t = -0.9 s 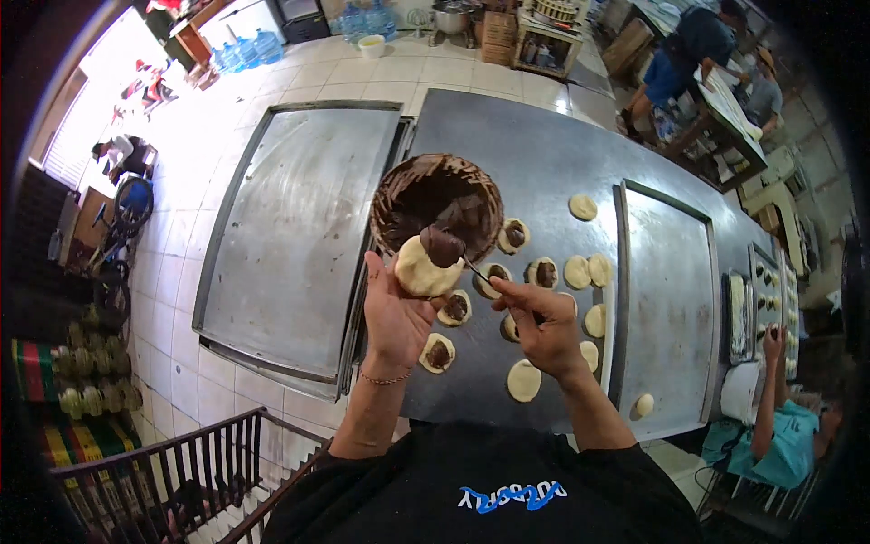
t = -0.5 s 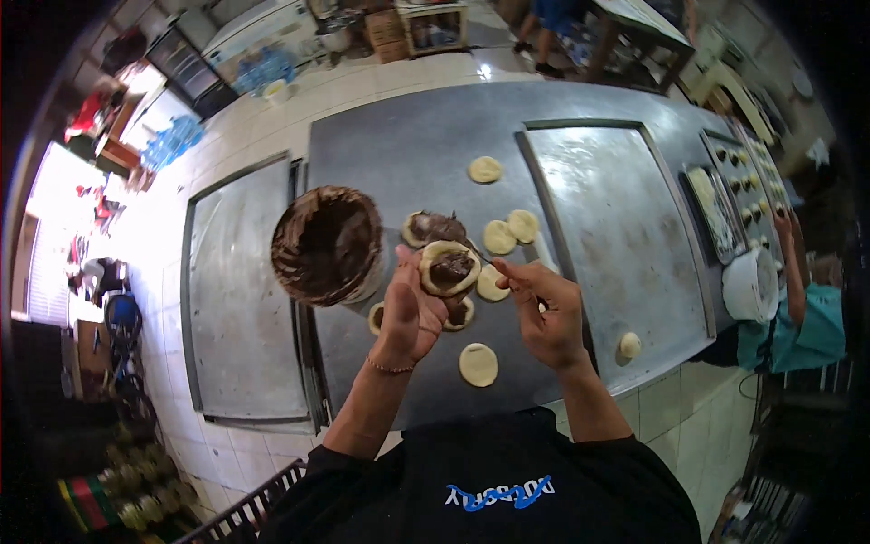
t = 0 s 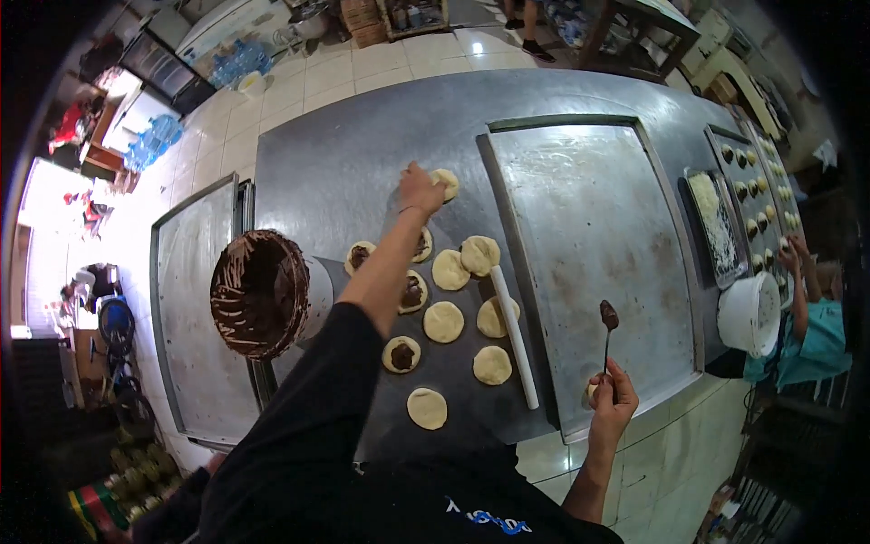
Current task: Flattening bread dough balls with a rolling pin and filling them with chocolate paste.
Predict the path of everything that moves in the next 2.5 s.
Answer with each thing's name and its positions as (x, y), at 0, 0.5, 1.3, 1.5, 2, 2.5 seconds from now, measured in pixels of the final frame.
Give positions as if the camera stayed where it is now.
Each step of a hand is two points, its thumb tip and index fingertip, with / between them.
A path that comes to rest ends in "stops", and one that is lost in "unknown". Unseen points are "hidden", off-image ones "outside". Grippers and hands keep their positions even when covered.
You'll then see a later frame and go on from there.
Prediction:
metal spoon: (606, 343) (286, 304) (253, 347) (270, 370) (524, 352) (504, 305)
flattened dough round: (443, 185) (355, 403) (241, 377) (246, 372) (392, 392) (393, 397)
flattened dough round: (443, 321) (443, 321) (443, 321) (443, 321) (443, 321) (459, 330)
left hand: (439, 182)/(413, 171) (350, 390)/(370, 380) (224, 372)/(242, 358) (209, 372)/(236, 352) (375, 370)/(396, 374) (469, 340)/(459, 326)
right hand: (601, 378)/(602, 358) (333, 299)/(314, 291) (285, 366)/(271, 356) (313, 387)/(285, 378) (538, 396)/(535, 376) (521, 365)/(514, 339)

